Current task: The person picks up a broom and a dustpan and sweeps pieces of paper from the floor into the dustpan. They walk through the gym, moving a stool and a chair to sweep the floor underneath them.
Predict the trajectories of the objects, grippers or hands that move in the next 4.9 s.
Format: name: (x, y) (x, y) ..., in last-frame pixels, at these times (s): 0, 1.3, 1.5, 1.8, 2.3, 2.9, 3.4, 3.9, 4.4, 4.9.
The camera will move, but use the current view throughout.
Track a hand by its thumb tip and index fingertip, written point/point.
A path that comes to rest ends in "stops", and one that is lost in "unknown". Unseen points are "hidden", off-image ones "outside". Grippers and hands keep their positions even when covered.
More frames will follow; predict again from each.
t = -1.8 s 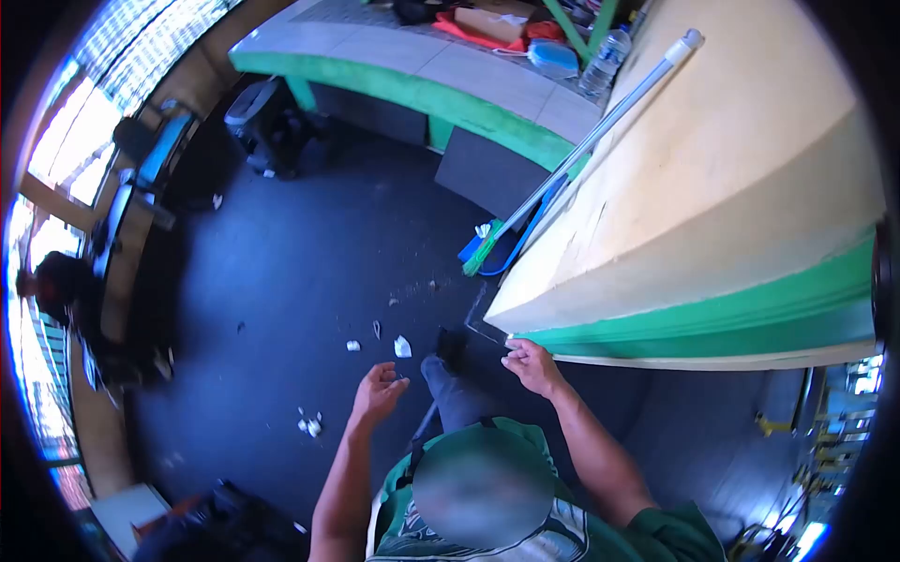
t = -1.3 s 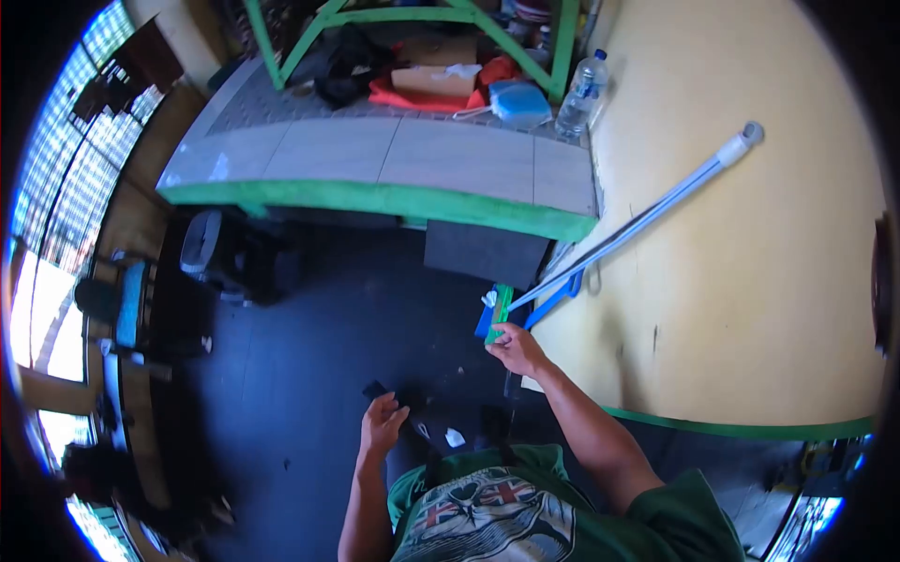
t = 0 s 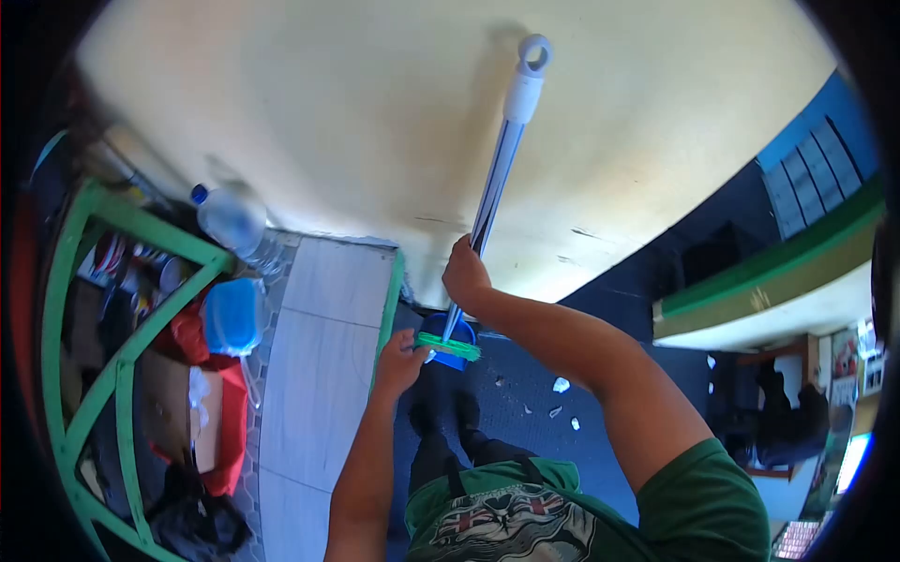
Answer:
green broom with long white handle: (481, 232) (561, 454) (583, 449) (595, 454) (626, 461) (686, 356) (699, 280) (719, 211) (725, 183) (734, 173)
blue long-handled dustpan: (450, 354) (457, 355) (465, 370) (477, 364) (535, 372) (591, 313) (620, 254) (641, 199) (664, 179) (678, 160)
crumpled white paper: hidden (504, 388) (527, 384) (537, 364) (598, 385) (662, 295) (691, 221) (702, 162) (709, 137) (720, 129)
left hand: (428, 349)/(411, 332) (446, 313)/(437, 312) (396, 361)/(393, 364) (416, 427)/(409, 414) (517, 424)/(512, 408) (640, 289)/(629, 284) (673, 197)/(664, 197) (686, 144)/(680, 144) (700, 126)/(693, 126) (711, 114)/(706, 114)
right hand: (461, 283)/(463, 271) (580, 516)/(586, 500) (597, 506)/(601, 494) (606, 499)/(608, 487) (626, 507)/(631, 497) (690, 385)/(688, 387) (707, 301)/(707, 305) (725, 216)/(726, 218) (733, 188)/(732, 188) (738, 172)/(737, 172)

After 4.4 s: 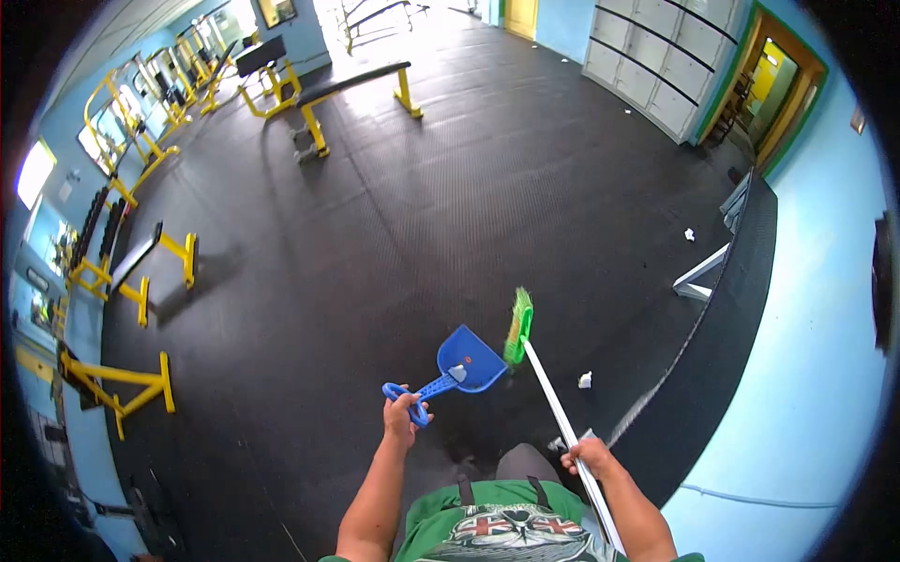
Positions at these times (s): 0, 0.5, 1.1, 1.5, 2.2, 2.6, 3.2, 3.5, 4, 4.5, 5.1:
green broom with long white handle: (553, 400) (569, 268) (565, 151) (567, 115) (560, 61) (558, 50) (552, 30) (557, 33) (548, 22) stops
blue long-handled dustpan: (456, 374) (483, 220) (498, 111) (517, 83) (517, 40) (523, 31) (525, 21) stops
crumpled white paper: (457, 372) (485, 220) (499, 111) (516, 83) (516, 40) (523, 31) (524, 21) stops
left hand: (414, 401)/(406, 390) (440, 225)/(432, 225) (475, 107)/(469, 112) (489, 72)/(486, 77) (509, 35)/(504, 40) (512, 26)/(508, 29) (516, 17)/(513, 20) (518, 14)/(515, 16) stops
right hand: (568, 452)/(566, 456) (577, 305)/(574, 305) (567, 163)/(569, 167) (567, 122)/(570, 124) (562, 64)/(565, 65) (560, 52)/(562, 53) (553, 31)/(554, 32) (556, 33)/(558, 35) (552, 22)/(552, 24) stops

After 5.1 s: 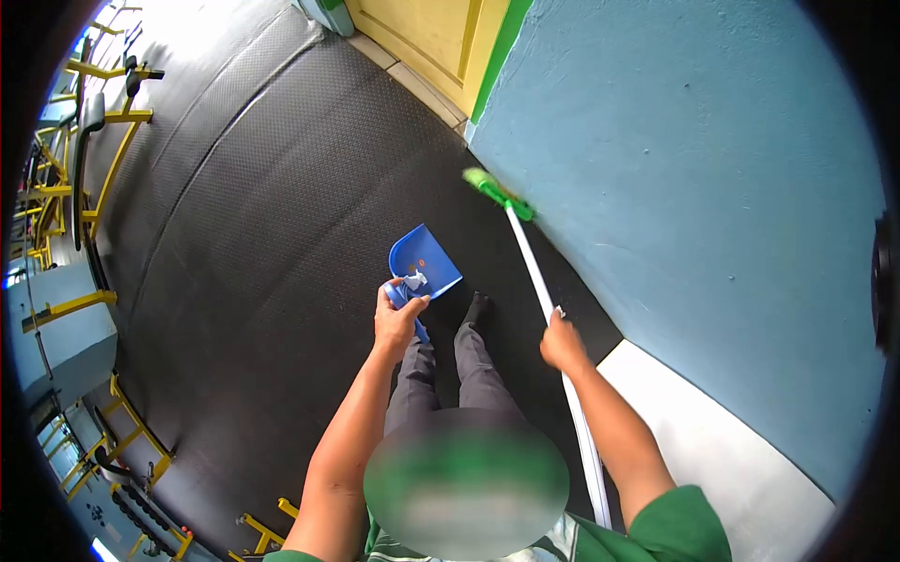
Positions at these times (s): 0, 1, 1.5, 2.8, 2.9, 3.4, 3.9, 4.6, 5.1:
green broom with long white handle: (537, 278) (524, 392) (581, 403) (545, 416) (549, 424) (567, 329) (529, 421) (498, 423) (469, 430)
blue long-handled dustpan: (419, 271) (453, 298) (560, 351) (566, 361) (562, 358) (515, 357) (488, 354) (474, 341) (488, 355)
small white paper scrap: (419, 277) (418, 283) (474, 313) hidden hidden hidden hidden hidden hidden
crumpled white paper: (558, 312) (558, 312) hidden (485, 315) (486, 316) (464, 322) (442, 318) (438, 303) (431, 308)
crumpled white paper: (411, 282) (441, 304) (554, 352) hidden hidden hidden hidden hidden hidden
left hand: (423, 298)/(400, 281) (434, 330)/(421, 309) (537, 380)/(529, 360) (559, 386)/(547, 359) (553, 386)/(540, 360) (477, 397)/(465, 375) (464, 394)/(452, 371) (459, 373)/(454, 343) (463, 388)/(462, 360)
right hand: (552, 335)/(557, 316) (527, 459)/(534, 440) (579, 439)/(586, 427) (538, 452)/(538, 446) (543, 465)/(543, 457) (574, 362)/(578, 349) (536, 468)/(537, 452) (493, 463)/(502, 448) (450, 456)/(454, 448)

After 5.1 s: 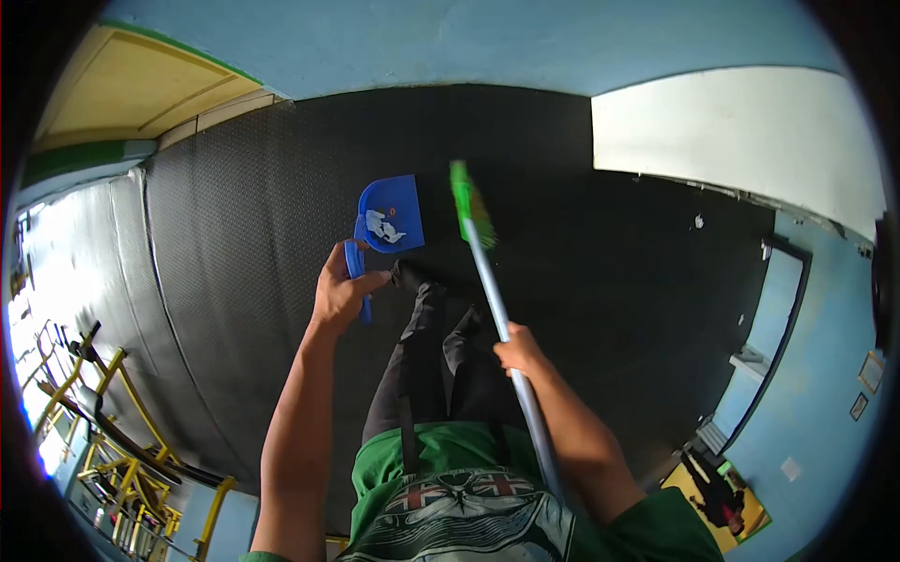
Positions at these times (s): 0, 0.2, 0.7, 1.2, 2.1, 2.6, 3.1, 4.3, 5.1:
green broom with long white handle: (496, 305) (464, 311) (513, 354) (553, 383) (486, 286) (485, 400) (410, 401) (438, 364) (448, 369)
blue long-handled dustpan: (380, 221) (393, 225) (420, 257) (430, 284) (372, 272) (388, 292) (412, 313) (370, 294) (338, 324)
crumpled white paper: (390, 233) (405, 237) (430, 273) (436, 300) (380, 287) (389, 310) (406, 329) (378, 310) (340, 381)
left hand: (384, 276)/(366, 251) (386, 271)/(369, 246) (382, 289)/(368, 259) (394, 292)/(381, 257) (347, 305)/(339, 274) (340, 324)/(338, 287) (372, 326)/(376, 291) (354, 333)/(344, 301) (353, 355)/(337, 326)
right hand: (500, 347)/(500, 336) (479, 368)/(481, 356) (512, 397)/(511, 387) (547, 433)/(553, 421) (484, 327)/(495, 316) (465, 452)/(479, 440) (385, 454)/(393, 440) (443, 416)/(448, 402) (478, 427)/(475, 417)

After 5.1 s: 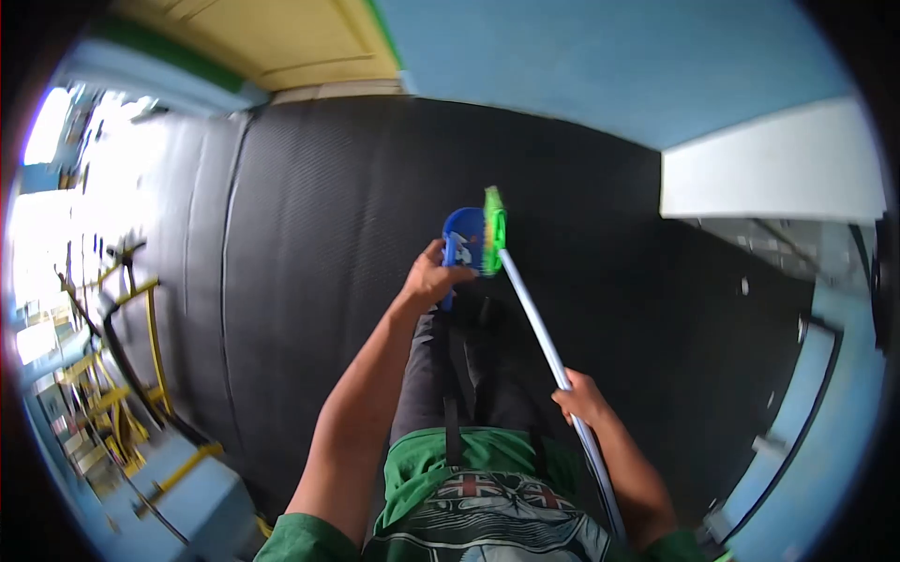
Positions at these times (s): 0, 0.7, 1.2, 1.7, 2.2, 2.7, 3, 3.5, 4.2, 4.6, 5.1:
green broom with long white handle: (540, 330) (419, 247) (500, 285) (452, 228) (484, 282) (476, 307) (508, 333) (523, 405) (555, 380) (551, 354) (595, 407)
blue long-handled dustpan: (464, 244) (371, 365) (408, 380) (420, 385) (423, 392) (460, 428) (499, 446) (552, 464) (594, 477) (587, 481) (588, 484)
crumpled white paper: (436, 312) (386, 364) (420, 377) (433, 381) (433, 386) (466, 422) (505, 440) (556, 459) (596, 473) (592, 476) (592, 480)
left hand: (472, 274)/(458, 251) (410, 413)/(398, 400) (437, 399)/(424, 393) (442, 394)/(430, 392) (448, 401)/(437, 400) (489, 440)/(479, 437) (522, 453)/(513, 451) (579, 460)/(571, 459) (623, 475)/(619, 471) (608, 480)/(602, 477) (605, 480)/(597, 476)
right hand: (557, 396)/(555, 386) (466, 261)/(456, 243) (547, 304)/(540, 289) (511, 226)/(494, 214) (536, 275)/(527, 267) (534, 293)/(512, 281) (550, 319)/(539, 310) (562, 387)/(547, 381) (578, 363)/(557, 360) (595, 336)/(579, 330) (621, 395)/(613, 389)

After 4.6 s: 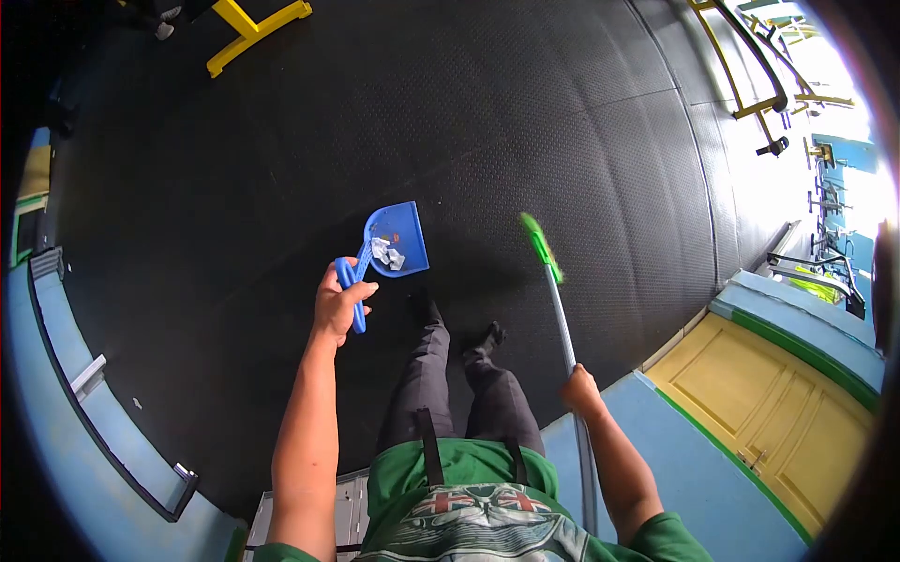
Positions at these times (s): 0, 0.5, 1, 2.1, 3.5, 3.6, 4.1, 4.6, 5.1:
green broom with long white handle: (564, 332) (465, 323) (530, 386) (526, 251) (382, 321) (343, 354) (284, 456) (261, 498) (256, 501)
blue long-handled dustpan: (387, 244) (385, 243) (382, 232) (359, 274) (315, 458) (307, 478) (308, 542) (322, 549) (311, 540)
crumpled white paper: (395, 260) (391, 256) (386, 246) (379, 272) (327, 454) (317, 475) (306, 539) (317, 547) (305, 537)
left hand: (371, 284)/(357, 264) (386, 285)/(370, 260) (368, 275)/(359, 249) (312, 380)/(299, 354) (323, 503)/(324, 480) (323, 517)/(324, 496) (332, 558)/(335, 547) (342, 561)/(348, 552) (320, 550)/(331, 544)
right hand: (567, 386)/(573, 373) (480, 371)/(481, 361) (533, 426)/(537, 428) (565, 310)/(566, 303) (461, 334)/(461, 327) (413, 359)/(413, 355) (302, 458)/(301, 447) (257, 496)/(253, 486) (250, 495)/(248, 492)

